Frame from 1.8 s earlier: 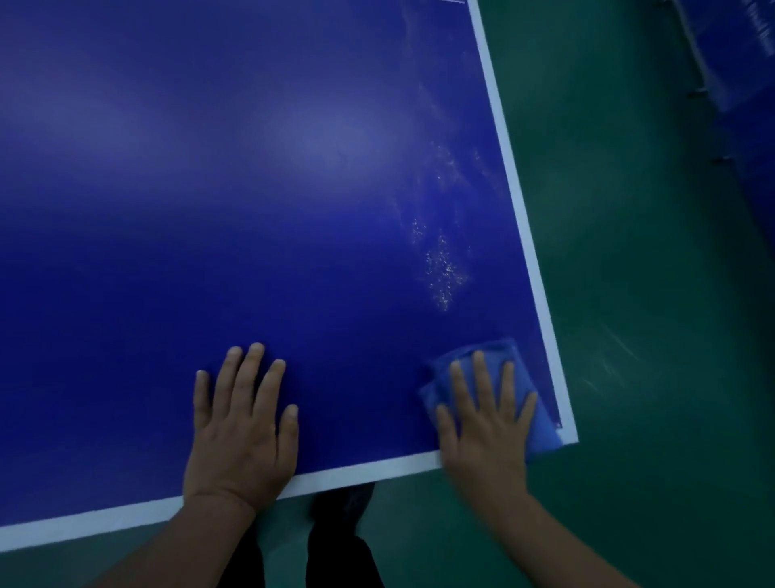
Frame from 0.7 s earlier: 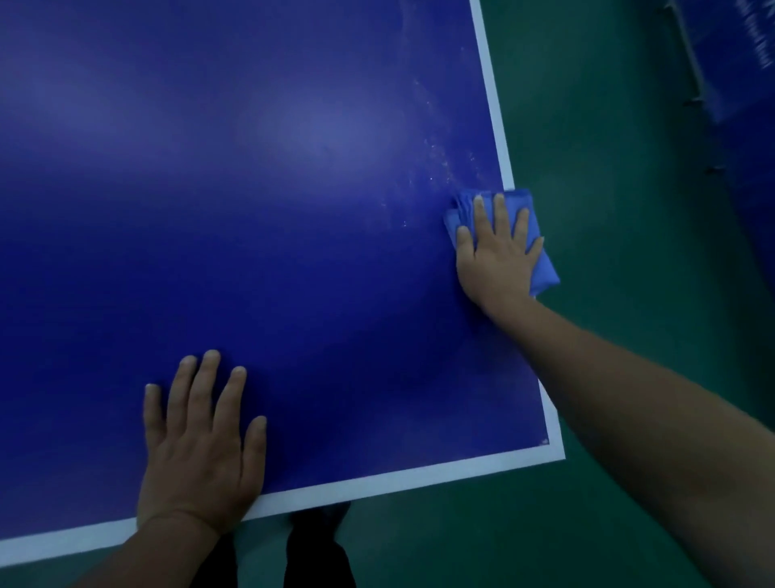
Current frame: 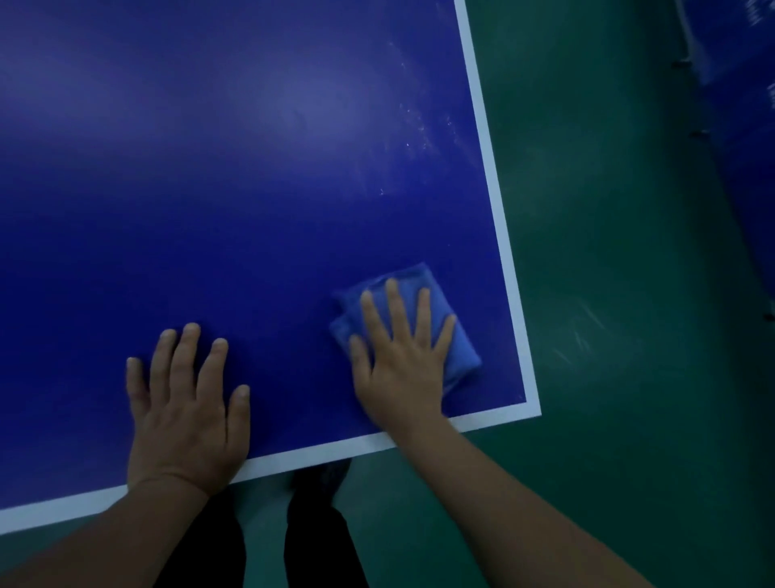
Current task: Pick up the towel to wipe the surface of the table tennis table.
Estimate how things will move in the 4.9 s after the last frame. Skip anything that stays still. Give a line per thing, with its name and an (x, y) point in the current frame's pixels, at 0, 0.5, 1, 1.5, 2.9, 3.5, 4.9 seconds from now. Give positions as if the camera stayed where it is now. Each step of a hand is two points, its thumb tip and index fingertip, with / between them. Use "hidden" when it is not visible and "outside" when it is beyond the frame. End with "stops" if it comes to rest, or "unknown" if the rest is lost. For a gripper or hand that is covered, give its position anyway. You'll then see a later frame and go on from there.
folded blue towel: (404, 330) (514, 369) (477, 365) (400, 299) (492, 300) (231, 335) (365, 169)
left hand: (239, 385)/(212, 347) (238, 386)/(214, 346) (211, 387)/(205, 343) (88, 433)/(58, 395) (91, 436)/(53, 395) (76, 437)/(54, 395) (236, 308)/(221, 267)
right hand: (357, 340)/(370, 293) (492, 357)/(509, 330) (454, 360)/(456, 338) (367, 303)/(377, 273) (463, 297)/(479, 261) (176, 365)/(178, 311) (327, 177)/(328, 147)

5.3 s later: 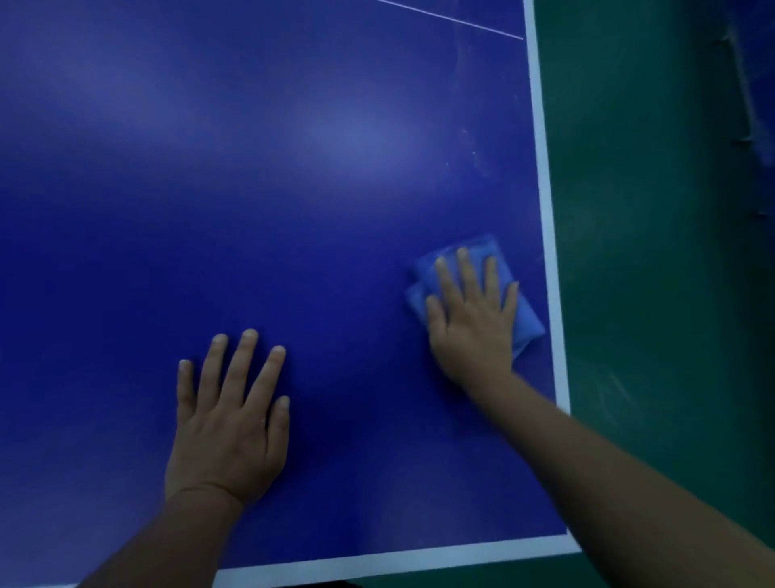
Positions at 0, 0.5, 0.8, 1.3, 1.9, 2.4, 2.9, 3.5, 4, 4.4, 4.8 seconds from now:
folded blue towel: (473, 298) (530, 225) (529, 236) (392, 238) (488, 171) (512, 221) (515, 161) (493, 169) (411, 121) (520, 44) (492, 30)
left hand: (280, 397)/(269, 349) (321, 361)/(282, 322) (401, 309)/(347, 282) (388, 306)/(333, 289) (391, 303)/(343, 286) (394, 305)/(343, 284) (394, 304)/(348, 278) (393, 306)/(350, 284) (429, 177)/(381, 175) (429, 182)/(387, 180) (428, 179)/(387, 178)
right hand: (436, 298)/(447, 259) (496, 220)/(509, 186) (499, 248)/(491, 210) (364, 259)/(347, 220) (460, 184)/(449, 151) (488, 250)/(463, 218) (488, 165)/(481, 130) (472, 189)/(447, 161) (391, 137)/(363, 112) (507, 47)/(506, 24) (469, 40)/(453, 18)

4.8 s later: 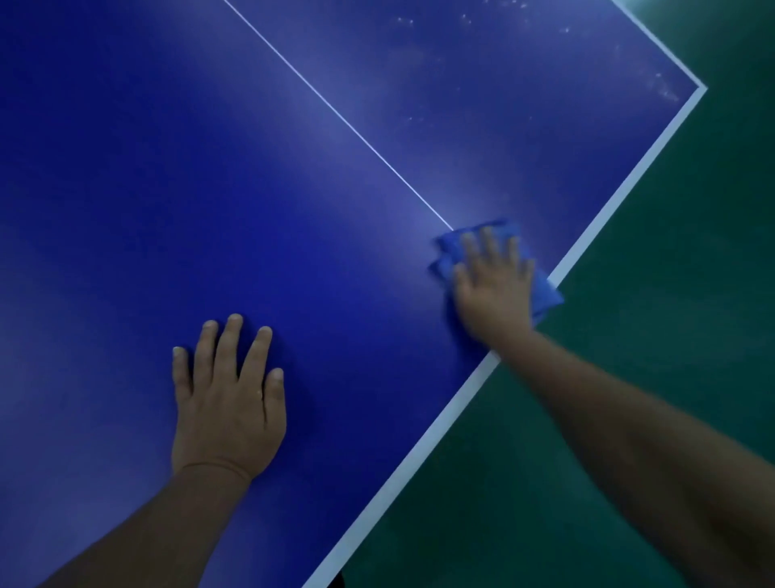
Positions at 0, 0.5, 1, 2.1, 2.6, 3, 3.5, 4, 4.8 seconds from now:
folded blue towel: (494, 275) (463, 285) (425, 356) (538, 182) (536, 191) (446, 230) (440, 95) (466, 94) (379, 53)
left hand: (269, 370)/(252, 332) (267, 368)/(251, 332) (270, 368)/(252, 330) (401, 282)/(352, 267) (397, 282)/(351, 270) (392, 283)/(344, 272) (391, 286)/(348, 280) stops
right hand: (461, 268)/(469, 239) (429, 293)/(425, 258) (393, 382)/(378, 346) (510, 196)/(496, 171) (513, 210)/(496, 185) (423, 258)/(398, 234) (413, 100)/(405, 74) (438, 97)/(432, 71) (358, 69)/(341, 55)

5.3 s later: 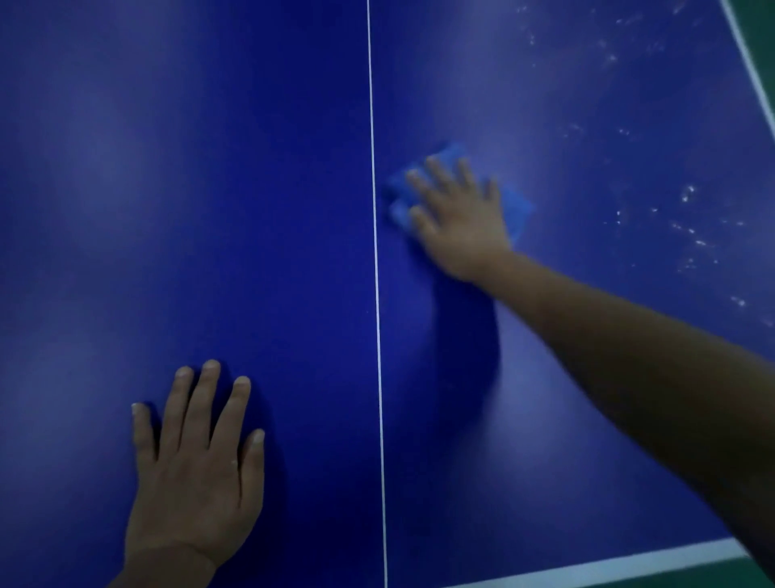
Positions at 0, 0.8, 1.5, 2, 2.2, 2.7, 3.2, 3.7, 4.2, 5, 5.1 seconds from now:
folded blue towel: (459, 202) (436, 217) (392, 406) (497, 458) (502, 483) (514, 307) (719, 410) (735, 413) (760, 427) (740, 461) outside
left hand: (249, 429)/(230, 381) (252, 424)/(234, 378) (250, 429)/(235, 371) (260, 439)/(249, 377) (274, 450)/(273, 393) (326, 460)/(298, 403) (492, 481)/(462, 427) (490, 478)/(459, 426) (492, 479)/(457, 427) (666, 499)/(612, 448) (703, 500)/(650, 456)
right hand: (417, 210)/(417, 174) (387, 229)/(381, 192) (347, 430)/(338, 378) (454, 433)/(475, 390) (452, 486)/(459, 432) (475, 300)/(481, 262) (682, 378)/(697, 353) (701, 386)/(706, 356) (722, 400)/(729, 369) (709, 465)/(694, 420) outside/(773, 406)

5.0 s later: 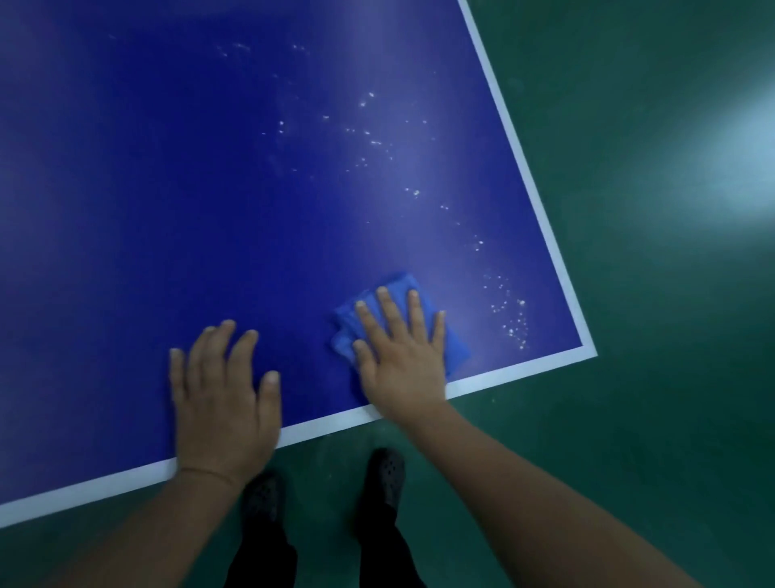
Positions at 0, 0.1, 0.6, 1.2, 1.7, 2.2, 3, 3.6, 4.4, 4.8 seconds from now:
folded blue towel: (400, 333) (484, 318) (549, 275) (546, 326) (563, 323) (463, 218) (521, 222) (456, 258) (303, 163) (390, 153)
left hand: (268, 372)/(243, 339) (323, 369)/(300, 342) (349, 365)/(314, 348) (349, 367)/(315, 350) (350, 367)/(315, 350) (350, 367)/(317, 351) (347, 367)/(316, 349) (308, 346)/(284, 327) (218, 303)/(193, 286) (218, 303)/(193, 288)
right hand: (362, 341)/(366, 306) (452, 314)/(456, 282) (522, 271)/(527, 245) (517, 331)/(520, 300) (538, 326)/(540, 297) (437, 226)/(433, 200) (493, 223)/(495, 196) (422, 267)/(421, 237) (265, 157)/(268, 129) (357, 138)/(372, 114)

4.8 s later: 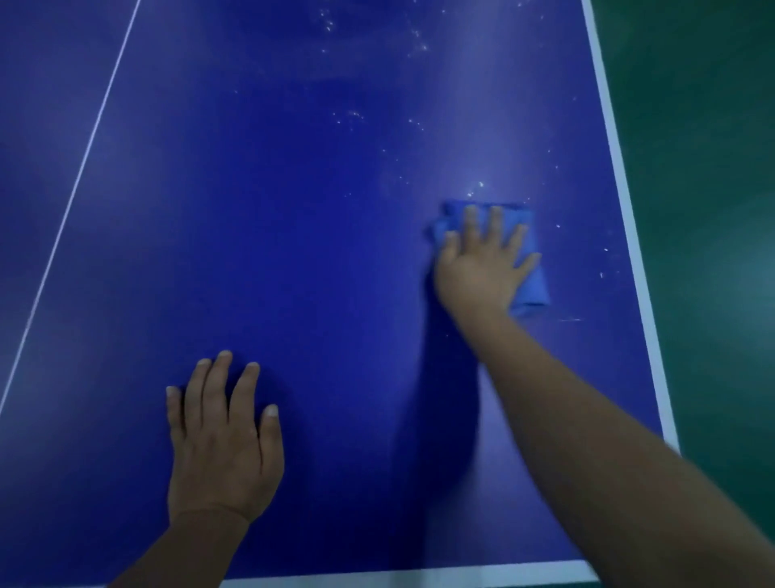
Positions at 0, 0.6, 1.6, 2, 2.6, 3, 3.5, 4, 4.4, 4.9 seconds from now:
folded blue towel: (489, 257) (452, 299) (586, 336) (613, 246) (618, 307) (610, 245) (619, 341) (630, 367) (616, 283) (610, 218)
left hand: (266, 406)/(245, 372) (265, 405)/(243, 369) (366, 401)/(335, 366) (441, 362)/(406, 337) (443, 360)/(407, 335) (445, 360)/(408, 331) (441, 360)/(412, 329) (441, 362)/(411, 331) (443, 362)/(410, 334) (447, 324)/(408, 330)
right hand: (457, 236)/(479, 209) (414, 298)/(423, 261) (553, 339)/(548, 305) (584, 256)/(572, 231) (607, 327)/(582, 307) (589, 251)/(575, 228) (594, 339)/(583, 305) (600, 377)/(585, 342) (587, 276)/(580, 246) (580, 216)/(569, 196)

